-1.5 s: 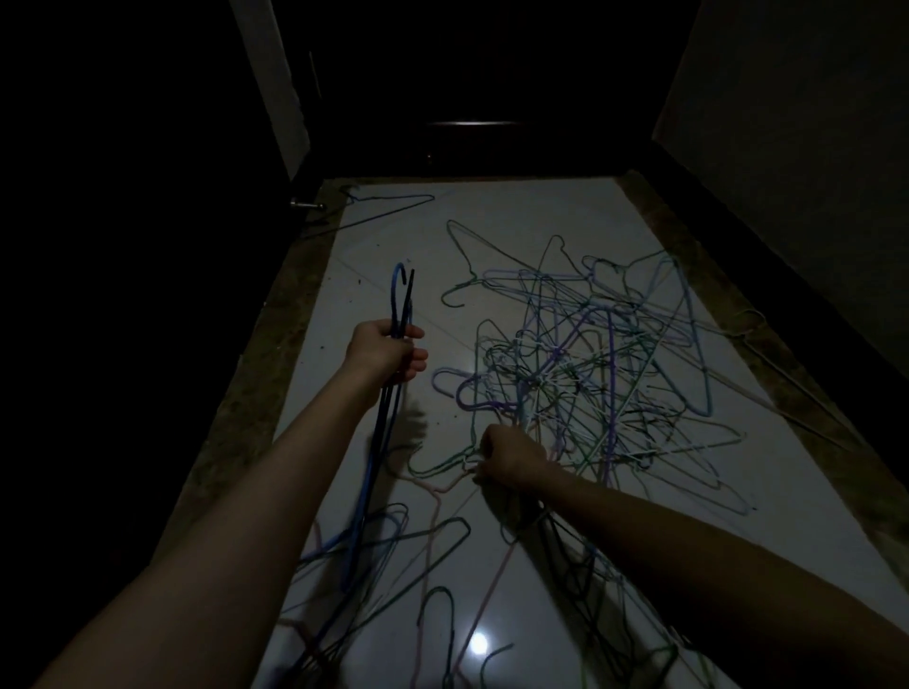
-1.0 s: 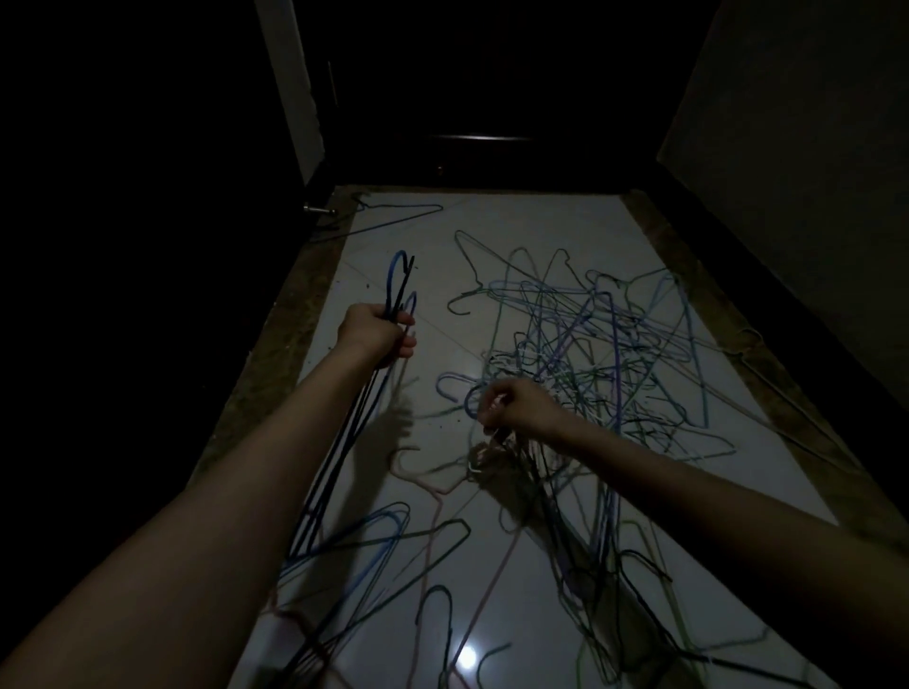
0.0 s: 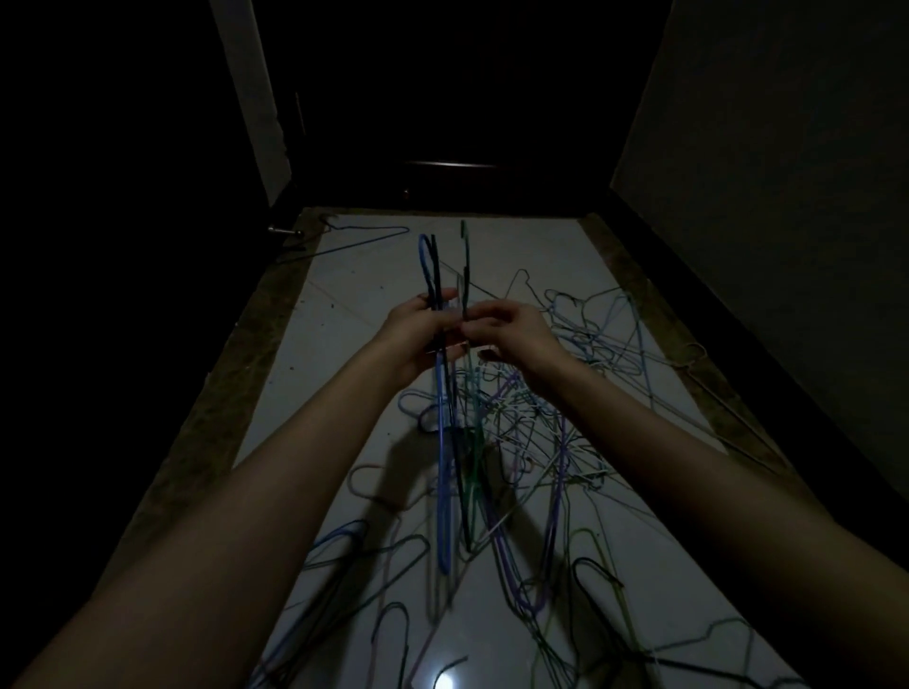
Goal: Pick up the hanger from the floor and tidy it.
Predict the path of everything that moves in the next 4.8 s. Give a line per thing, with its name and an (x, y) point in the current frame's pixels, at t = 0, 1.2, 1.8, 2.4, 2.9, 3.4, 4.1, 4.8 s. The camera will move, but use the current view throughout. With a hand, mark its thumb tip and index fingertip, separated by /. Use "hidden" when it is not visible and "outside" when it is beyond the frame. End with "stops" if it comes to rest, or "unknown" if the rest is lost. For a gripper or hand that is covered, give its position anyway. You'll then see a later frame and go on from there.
bunch of stacked hangers: (443, 405) (435, 419) (385, 425) (350, 437) (345, 440) (329, 427) (354, 422) (299, 393)
purple hanger: (525, 448) (515, 436) (483, 417) (491, 417) (491, 417) (473, 343) (489, 345) (487, 339)
left hand: (462, 317)/(461, 294) (454, 345)/(456, 329) (414, 357)/(417, 342) (379, 367)/(380, 350) (374, 371)/(374, 355) (359, 354)/(361, 340) (379, 342)/(378, 323) (338, 310)/(339, 294)
right hand: (468, 330)/(464, 316) (559, 445)/(553, 440) (521, 429)/(518, 413) (432, 440)/(445, 421) (422, 462)/(438, 457) (459, 413)/(463, 413) (503, 412)/(489, 415) (509, 399)/(500, 391)

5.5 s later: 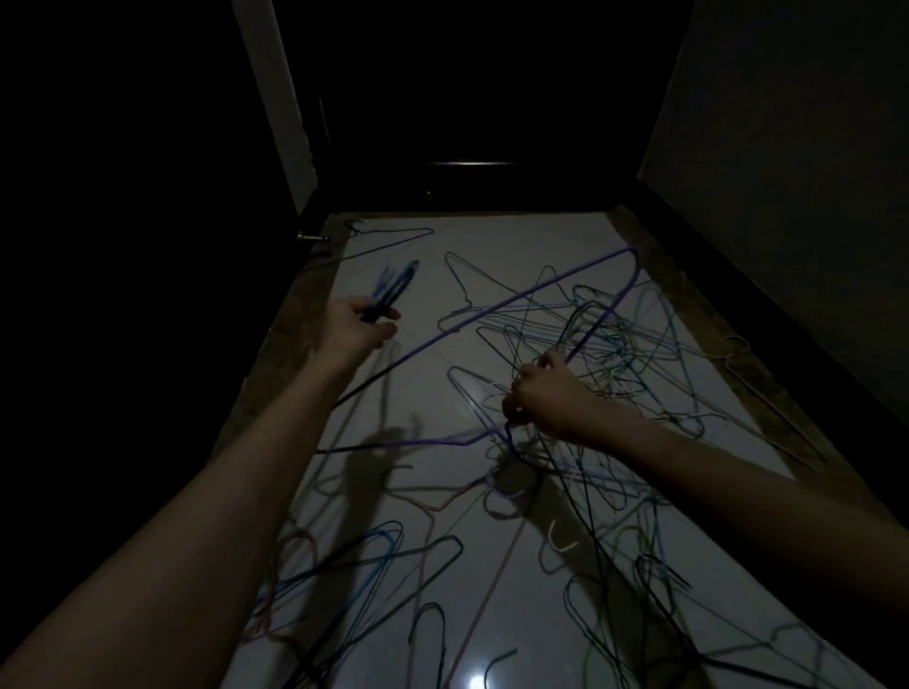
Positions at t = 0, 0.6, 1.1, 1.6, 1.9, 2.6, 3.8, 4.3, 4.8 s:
bunch of stacked hangers: (338, 372) (469, 347) (478, 350) (475, 356) (447, 355) (409, 376) (369, 351) (426, 394) (487, 410)
purple hanger: (480, 372) (503, 392) (510, 397) (510, 399) (486, 396) (469, 393) (444, 309) (495, 335) (513, 376)
left hand: (394, 328)/(397, 315) (498, 343)/(501, 341) (499, 339)/(507, 335) (498, 348)/(504, 347) (468, 343)/(475, 343) (438, 340)/(440, 331) (382, 247)/(381, 242) (445, 323)/(443, 311) (498, 332)/(502, 310)
right hand: (527, 405)/(516, 411) (558, 431)/(538, 417) (597, 389)/(592, 359) (599, 348)/(617, 366) (561, 370)/(554, 337) (512, 430)/(503, 426) (570, 310)/(565, 297) (613, 220)/(595, 188) (512, 285)/(506, 253)

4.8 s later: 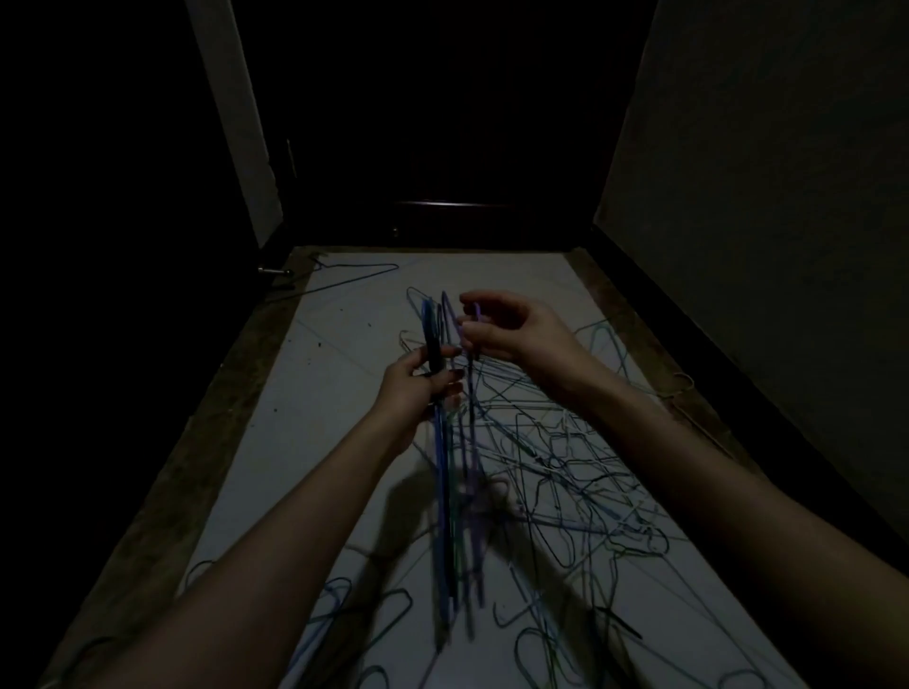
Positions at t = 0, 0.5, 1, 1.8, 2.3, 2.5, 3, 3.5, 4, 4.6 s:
bunch of stacked hangers: (442, 455) (433, 467) (440, 466) (457, 468) (447, 455) (431, 450) (409, 452) (369, 486) (379, 497) (385, 500)
purple hanger: (467, 419) (450, 460) hidden hidden hidden hidden hidden hidden hidden hidden
thin dark wire hanger: hidden hidden (529, 474) (564, 492) (553, 473) (548, 457) (526, 450) (535, 478) (550, 493) (537, 487)
left hand: (453, 374)/(457, 352) (452, 392)/(449, 370) (471, 393)/(473, 376) (486, 400)/(486, 385) (478, 378)/(477, 360) (462, 372)/(461, 355) (437, 373)/(440, 358) (398, 414)/(400, 399) (401, 427)/(400, 410) (402, 427)/(397, 415)
right hand: (463, 331)/(458, 298) (452, 348)/(452, 326) (567, 474)/(571, 469) (593, 470)/(603, 460) (567, 423)/(566, 435) (573, 409)/(567, 417) (545, 412)/(540, 423) (543, 404)/(537, 427) (552, 422)/(555, 462) (525, 412)/(527, 450)

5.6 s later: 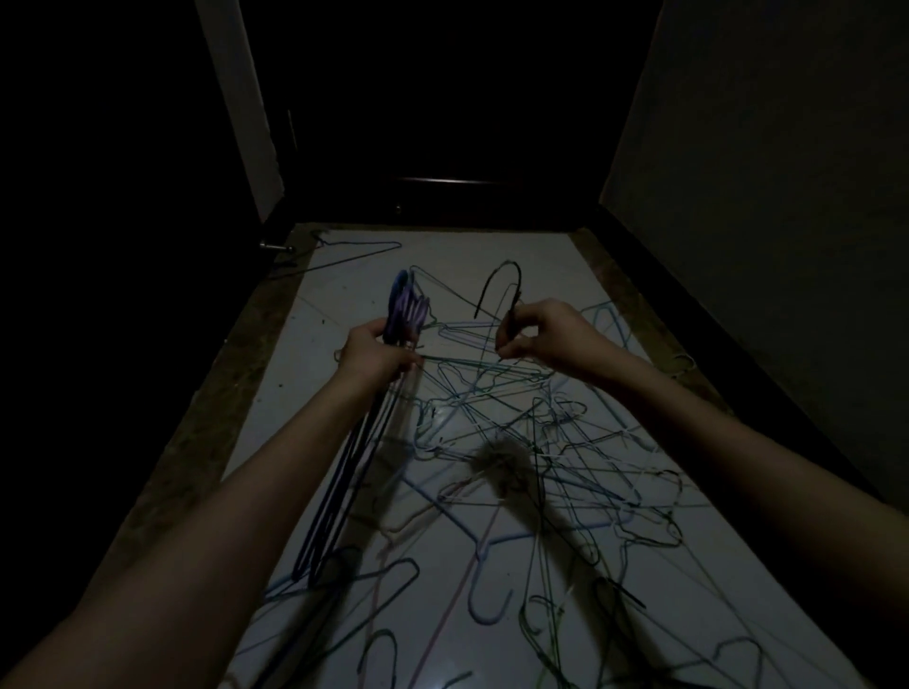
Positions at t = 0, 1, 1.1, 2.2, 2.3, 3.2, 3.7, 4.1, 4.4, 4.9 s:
bunch of stacked hangers: (368, 426) (485, 463) (491, 461) (475, 455) (470, 452) (466, 460) (476, 473) (476, 477) (480, 477) (520, 456)
pale olive wire hanger: hidden hidden hidden (579, 514) (578, 512) (618, 463) (618, 456) (609, 459) (606, 459) (616, 468)
thick black hanger: outside outside outside outside outside (715, 658) (727, 638) (733, 638) (747, 634) (747, 634)
left hand: (417, 358)/(410, 337) (514, 392)/(512, 376) (522, 393)/(518, 375) (505, 380)/(506, 365) (503, 376)/(505, 362) (504, 393)/(506, 378) (529, 454)/(526, 423) (520, 447)/(521, 430) (517, 448)/(524, 428) (556, 449)/(559, 415)
right hand: (495, 352)/(497, 348) (593, 472)/(591, 467) (614, 501)/(612, 496) (623, 517)/(622, 507) (625, 514)/(620, 511) (656, 444)/(646, 447) (654, 430)/(644, 428) (591, 492)/(606, 461) (541, 495)/(537, 490) (566, 480)/(562, 474)

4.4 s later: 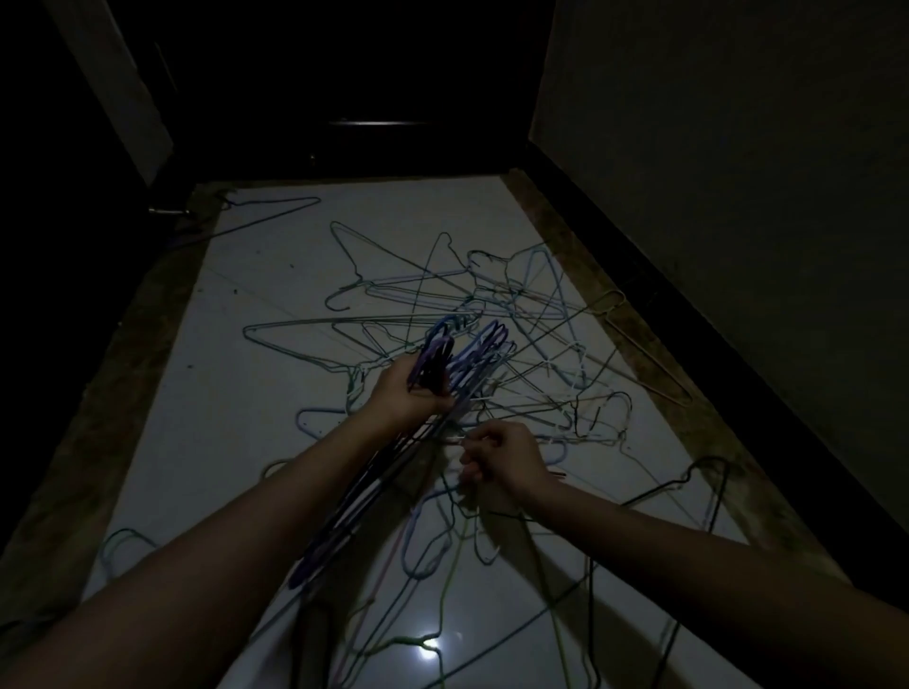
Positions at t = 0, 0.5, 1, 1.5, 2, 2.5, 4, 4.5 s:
bunch of stacked hangers: (401, 440) (438, 413) (427, 414) (425, 422) (432, 419) (423, 422) (400, 375) (412, 372)
pale olive wire hanger: (533, 405) (540, 413) (545, 411) (559, 410) (585, 436) (620, 437) hidden hidden
dark green wire hanger: hidden hidden hidden hidden hidden hidden (504, 420) (524, 418)
left hand: (440, 405)/(443, 384) (477, 402)/(475, 366) (464, 410)/(459, 397) (464, 426)/(460, 403) (474, 420)/(470, 404) (452, 421)/(458, 380) (426, 366)/(429, 342) (438, 355)/(442, 336)
right hand: (470, 449)/(466, 445) (493, 431)/(487, 425) (486, 455)/(480, 434) (474, 447)/(477, 425) (471, 435)/(470, 433) (475, 416)/(468, 415) (556, 437)/(558, 440) (577, 402)/(577, 405)

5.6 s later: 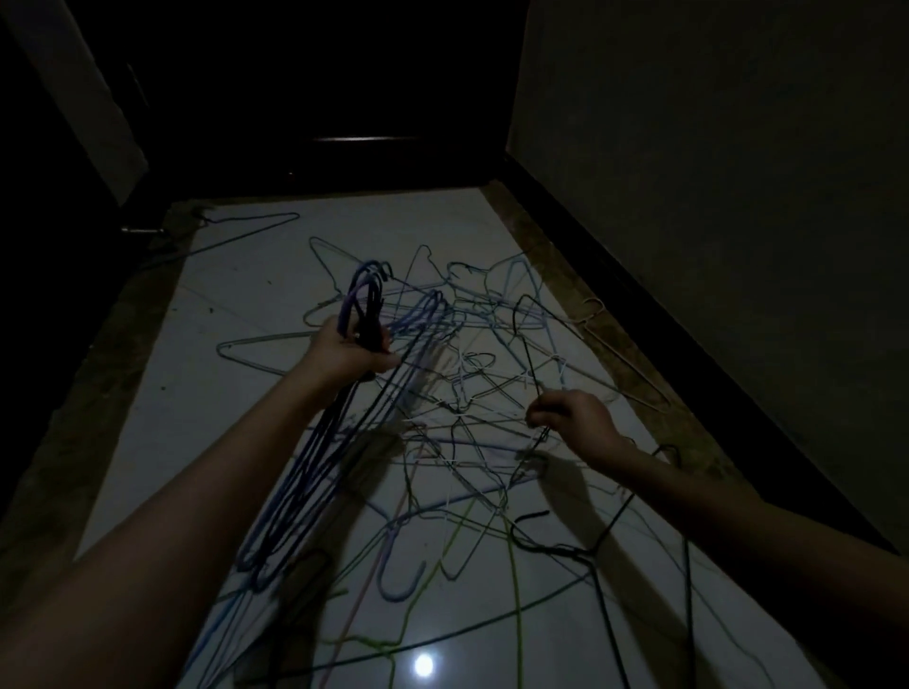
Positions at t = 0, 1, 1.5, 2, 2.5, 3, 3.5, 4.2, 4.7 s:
bunch of stacked hangers: (341, 419) (396, 424) (390, 422) (382, 434) (374, 444) (346, 442) (356, 435) (351, 425) (364, 425)
dark green wire hanger: (523, 405) (562, 338) (498, 341) (407, 379) hidden hidden hidden hidden hidden
white wire hanger: hidden hidden hidden hidden hidden (459, 445) (455, 446) (501, 435) (538, 418)
left hand: (399, 361)/(388, 344) (447, 378)/(439, 364) (431, 339)/(426, 326) (412, 334)/(394, 300) (388, 348)/(385, 334) (359, 358)/(351, 343) (367, 354)/(361, 340) (350, 336)/(348, 319) (366, 341)/(360, 324)
right hand: (534, 414)/(528, 419) (553, 307)/(547, 317) (505, 288)/(502, 278) (392, 310)/(392, 296) (415, 354)/(415, 343) (468, 394)/(478, 371) (470, 402)/(470, 407) (518, 393)/(521, 404) (556, 404)/(556, 401)

